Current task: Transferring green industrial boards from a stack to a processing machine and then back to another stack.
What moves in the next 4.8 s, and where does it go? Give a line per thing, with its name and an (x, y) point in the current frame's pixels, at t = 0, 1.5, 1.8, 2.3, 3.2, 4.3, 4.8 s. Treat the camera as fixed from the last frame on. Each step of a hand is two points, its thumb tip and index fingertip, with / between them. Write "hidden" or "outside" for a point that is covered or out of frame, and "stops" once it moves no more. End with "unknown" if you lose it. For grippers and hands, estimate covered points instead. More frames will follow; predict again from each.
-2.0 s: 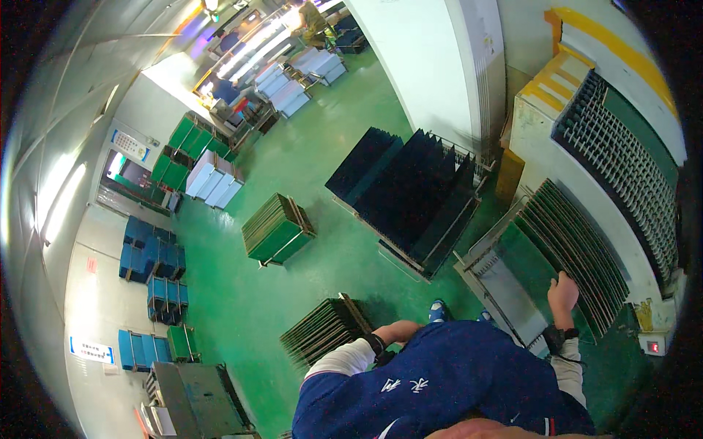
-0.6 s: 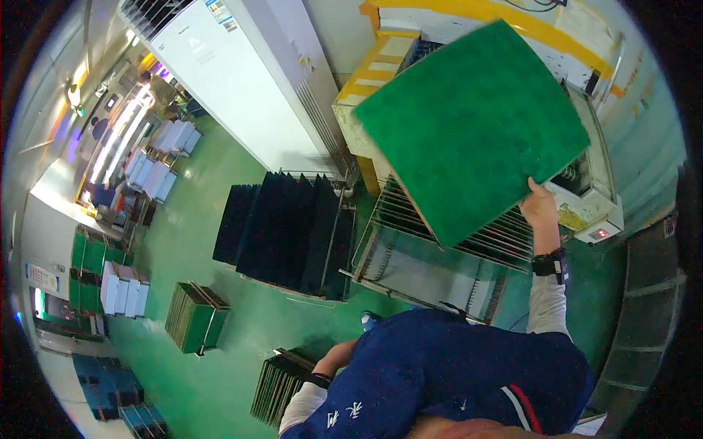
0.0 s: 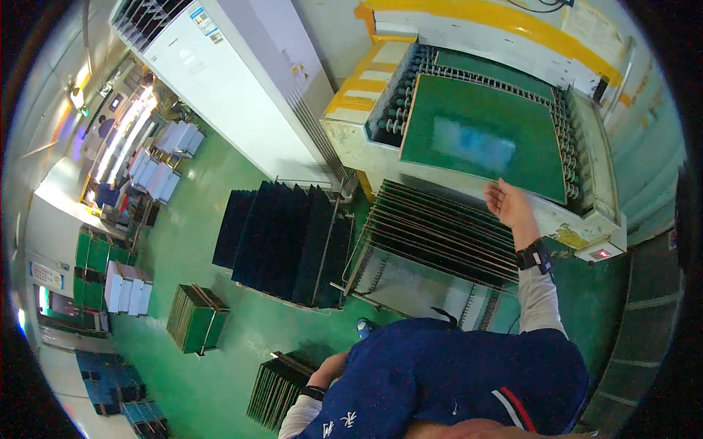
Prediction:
green circuit board panel: (483, 134) (485, 119) (454, 123) stops
right hand: (501, 179)/(492, 185) (480, 145)/(485, 131) (458, 185)/(459, 172) (440, 279)/(440, 268) (444, 275)/(450, 263) (443, 268)/(449, 256) (443, 269)/(448, 257)

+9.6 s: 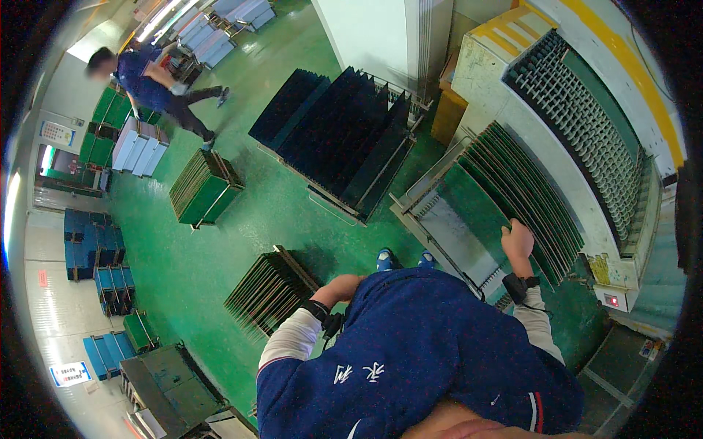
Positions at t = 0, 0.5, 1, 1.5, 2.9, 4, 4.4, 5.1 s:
green circuit board panel: (479, 212) (479, 212) (481, 213) (480, 212) (607, 135) (612, 131) (606, 123) (606, 123)
left hand: (367, 293)/(370, 283) (367, 293)/(372, 282) (368, 292)/(373, 282) (368, 291)/(374, 280) (382, 294)/(385, 279) (388, 305)/(387, 286) (386, 299)/(386, 283) (387, 291)/(390, 276)
right hand: (504, 230)/(513, 222) (505, 231)/(514, 222) (505, 230)/(513, 222) (503, 230)/(509, 227) (600, 174)/(592, 173) (583, 146)/(591, 137) (586, 145)/(593, 137) (515, 232)/(516, 217)

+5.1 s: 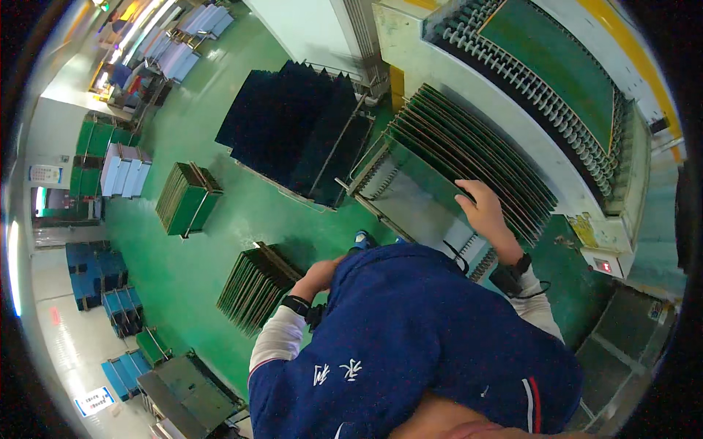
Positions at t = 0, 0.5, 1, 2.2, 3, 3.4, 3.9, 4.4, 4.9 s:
left hand: (344, 273)/(347, 258) (343, 274)/(346, 259) (335, 280)/(337, 271) (331, 280)/(336, 268) (329, 284)/(331, 275) (333, 281)/(336, 273) stops

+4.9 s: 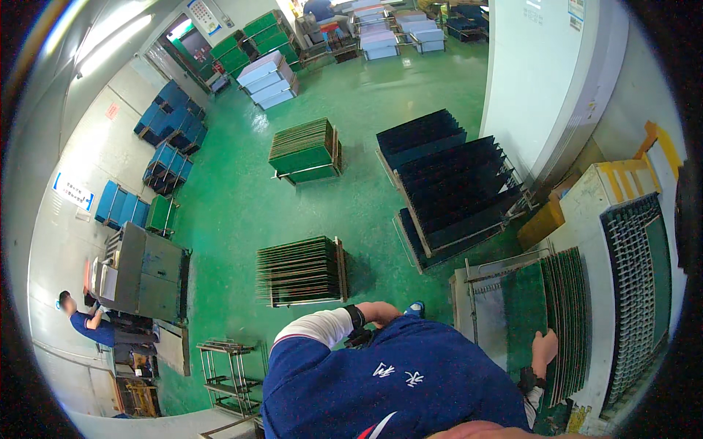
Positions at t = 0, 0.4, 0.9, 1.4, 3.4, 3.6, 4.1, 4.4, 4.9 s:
green circuit board panel: (525, 318) (526, 319) (527, 319) (529, 320) (667, 297) (665, 295) (659, 286) stops
left hand: (395, 330)/(399, 325) (395, 330)/(402, 323) (393, 330)/(402, 324) (395, 326)/(402, 321) (407, 320)/(411, 314) (404, 318)/(408, 312) (406, 318)/(414, 312) (407, 319)/(419, 311) (394, 320)/(405, 312)
right hand: (539, 334)/(549, 332) (540, 336)/(548, 333) (540, 334)/(549, 332) (536, 337)/(543, 336) (619, 333)/(614, 325) (620, 331)/(616, 322) (590, 328)/(584, 323) (556, 335)/(558, 331) (539, 341)/(546, 338)

